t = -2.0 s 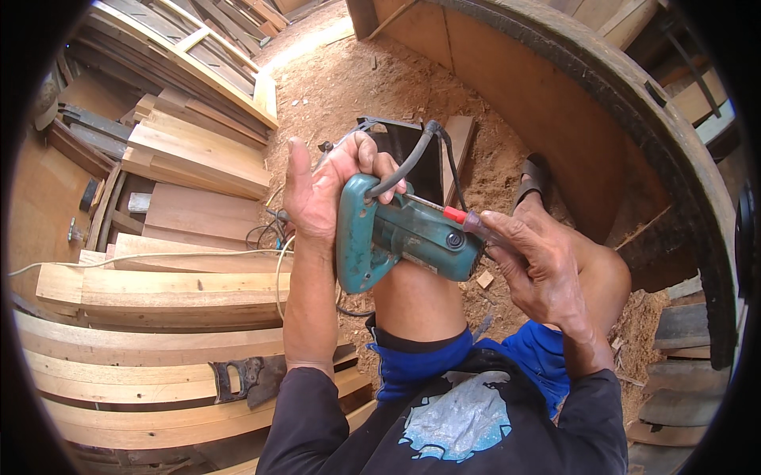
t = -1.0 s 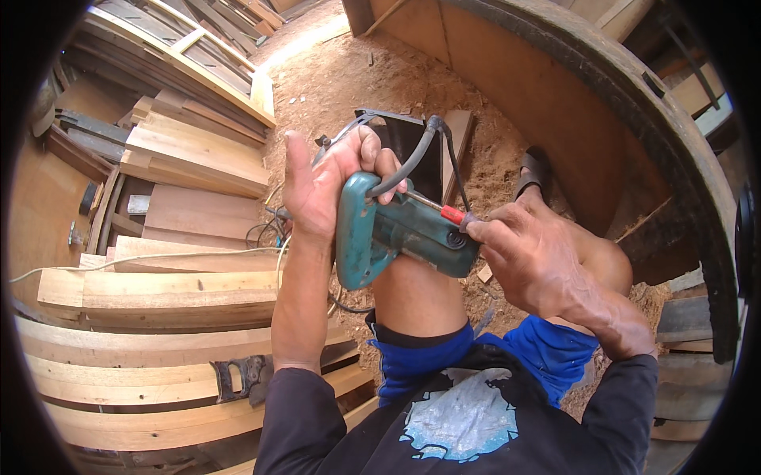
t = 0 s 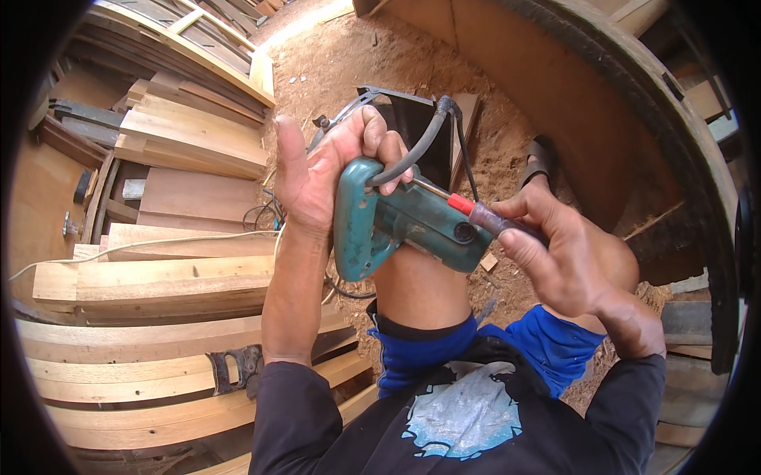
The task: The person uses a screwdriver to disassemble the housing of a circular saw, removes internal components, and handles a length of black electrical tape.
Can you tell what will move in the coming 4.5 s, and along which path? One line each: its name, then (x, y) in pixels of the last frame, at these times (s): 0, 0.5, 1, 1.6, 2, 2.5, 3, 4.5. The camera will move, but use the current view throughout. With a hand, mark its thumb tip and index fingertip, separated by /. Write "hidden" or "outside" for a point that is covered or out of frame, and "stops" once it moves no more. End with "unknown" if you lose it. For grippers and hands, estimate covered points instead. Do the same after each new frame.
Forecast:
screwdriver with red and purple handle: (472, 210) (474, 201) (472, 198) (466, 201) (471, 203) (466, 191) (471, 194) (480, 167)
left hand: (251, 124)/(366, 146) (271, 104)/(368, 136) (256, 114)/(355, 136) (249, 124)/(355, 143) (265, 108)/(368, 137) (266, 104)/(357, 135) (259, 113)/(361, 135) (375, 201)/(358, 163)
right hand: (501, 239)/(501, 216) (513, 237)/(491, 204) (513, 219)/(502, 183) (503, 212)/(488, 208) (508, 239)/(491, 210) (505, 213)/(496, 190) (501, 216)/(493, 189) (485, 201)/(469, 192)

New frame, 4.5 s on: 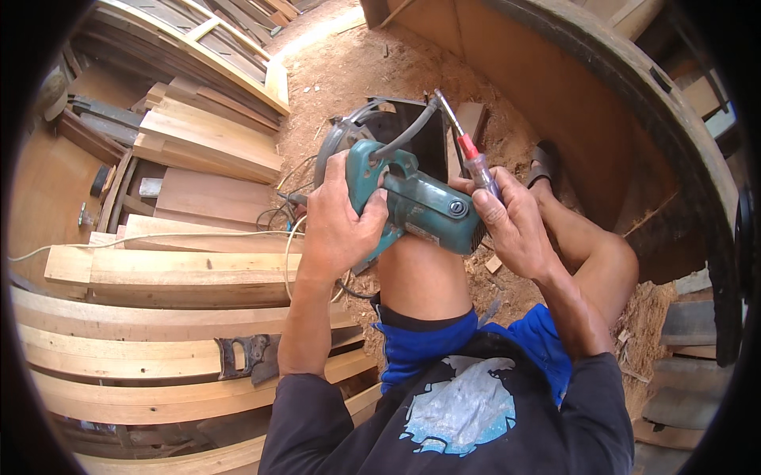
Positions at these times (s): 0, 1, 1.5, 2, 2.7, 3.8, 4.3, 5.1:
screwdriver with red and purple handle: (474, 160) (442, 194) (449, 190) (451, 189) (458, 189) (459, 191) (448, 186) (460, 190)
left hand: (380, 191)/(365, 158) (383, 197)/(370, 165) (386, 197)/(375, 165) (387, 198)/(375, 165) (389, 197)/(379, 162) (398, 200)/(390, 132) (390, 194)/(382, 131) (396, 201)/(389, 134)
right hand: (479, 189)/(466, 184) (487, 230)/(457, 196) (486, 223)/(469, 188) (499, 224)/(469, 193) (491, 209)/(478, 191) (506, 234)/(463, 199) (491, 218)/(460, 172) (493, 204)/(470, 179)

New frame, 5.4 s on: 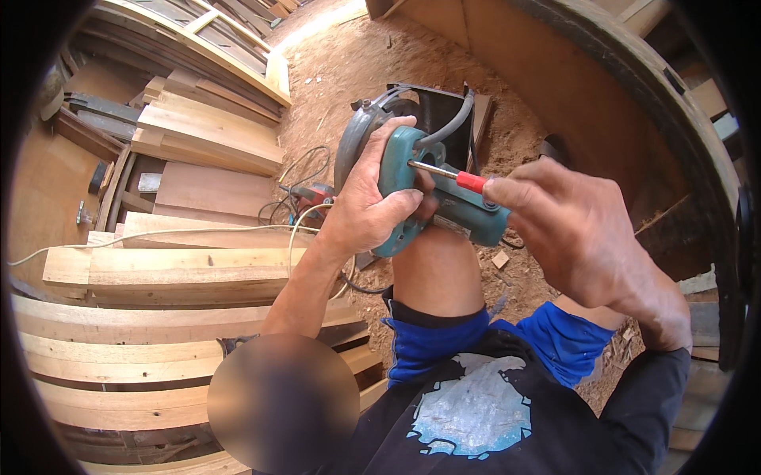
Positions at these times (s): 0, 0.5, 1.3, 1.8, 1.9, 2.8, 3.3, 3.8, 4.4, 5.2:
teal circular saw: (430, 185) (432, 183) (427, 181) (425, 180) (426, 182) (427, 183) (428, 180) (430, 183) (411, 181) (438, 175)
screwdriver with red and purple handle: (484, 186) (490, 186) (462, 259) (456, 258) (455, 258) (458, 259) (459, 255) (456, 258) (473, 253) (482, 240)
left hand: (414, 193)/(409, 121) (417, 189)/(413, 121) (410, 169)/(400, 117) (409, 169)/(397, 117) (410, 168)/(398, 117) (414, 171)/(402, 120) (412, 175)/(402, 118) (413, 181)/(404, 117) (383, 178)/(380, 118) (426, 158)/(419, 98)
right hand: (526, 224)/(499, 172) (520, 217)/(506, 188) (498, 287)/(481, 264) (492, 296)/(473, 265) (493, 297)/(472, 269) (496, 287)/(468, 252) (498, 291)/(465, 253) (493, 290)/(463, 254) (507, 284)/(487, 251) (515, 270)/(495, 241)

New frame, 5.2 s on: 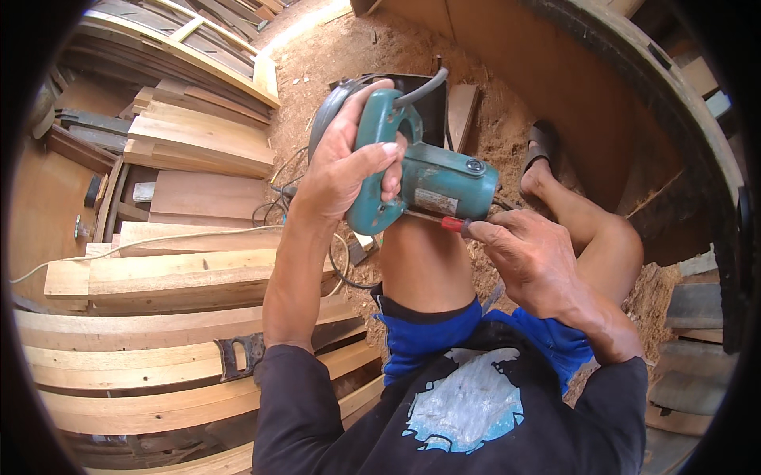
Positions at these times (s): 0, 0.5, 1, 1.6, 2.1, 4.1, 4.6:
teal circular saw: (411, 164) (434, 142) (467, 204) (450, 184) (468, 178) (463, 179) (465, 172)
screwdriver with red and purple handle: (464, 227) (498, 235) (519, 268) (501, 225) (511, 218) (504, 224) (499, 232)
left hand: (396, 148)/(390, 90) (424, 53)/(431, 27) (456, 109)/(486, 121) (448, 125)/(457, 112) (469, 114)/(480, 107) (462, 130)/(470, 109) (447, 166)/(431, 127)
right hand: (500, 256)/(475, 227) (531, 270)/(514, 239) (549, 293)/(533, 270) (522, 244)/(519, 222) (539, 235)/(538, 216) (535, 238)/(537, 219) (524, 247)/(528, 238)

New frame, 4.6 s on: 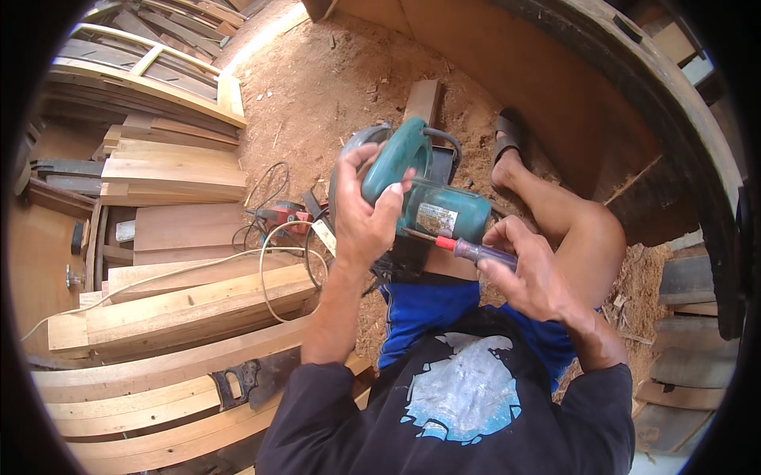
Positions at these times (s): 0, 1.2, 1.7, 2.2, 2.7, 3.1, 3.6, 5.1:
teal circular saw: (414, 190) (409, 188) (419, 185) (423, 183) (429, 186) (426, 173) (426, 171) (418, 165)
screwdriver with red and purple handle: (458, 247) (455, 242) (464, 238) (469, 234) (471, 239) (465, 220) (464, 214) (457, 207)
left hand: (394, 186)/(374, 147) (403, 232)/(363, 191) (410, 228)/(377, 182) (413, 224)/(383, 177) (415, 224)/(391, 175) (410, 209)/(385, 163) (411, 200)/(391, 154) (408, 194)/(385, 149)
right hand: (485, 261)/(490, 248) (481, 253)/(477, 236) (490, 257)/(479, 232) (516, 265)/(485, 233) (499, 239)/(485, 248) (505, 256)/(480, 218) (500, 227)/(493, 201) (485, 204)/(474, 219)

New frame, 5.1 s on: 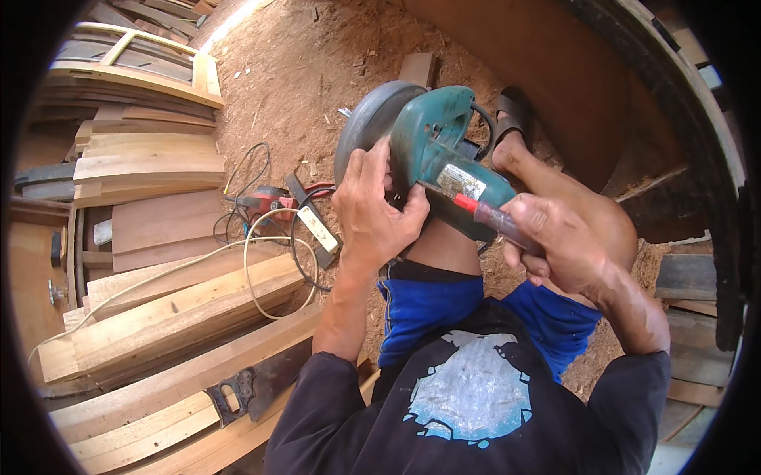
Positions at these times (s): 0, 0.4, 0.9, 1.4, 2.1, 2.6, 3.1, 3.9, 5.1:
teal circular saw: (430, 154) (424, 149) (424, 147) (422, 148) (417, 148) (415, 149) (416, 149) (414, 151) (392, 157)
screwdriver with red and purple handle: (478, 208) (472, 196) (472, 198) (468, 200) (466, 190) (459, 192) (463, 196) (460, 204) (541, 162)
left hand: (417, 188)/(391, 134) (410, 181)/(383, 130) (409, 181)/(381, 130) (410, 184)/(381, 132) (402, 179)/(372, 131) (397, 178)/(369, 130) (400, 185)/(371, 133) (403, 184)/(375, 139) (367, 184)/(350, 151)
right hand: (514, 209)/(494, 220) (528, 238)/(494, 202) (513, 201)/(498, 210) (506, 236)/(499, 200) (521, 233)/(499, 195) (510, 240)/(488, 199) (500, 224)/(483, 200) (490, 234)/(474, 204) (535, 201)/(536, 174)

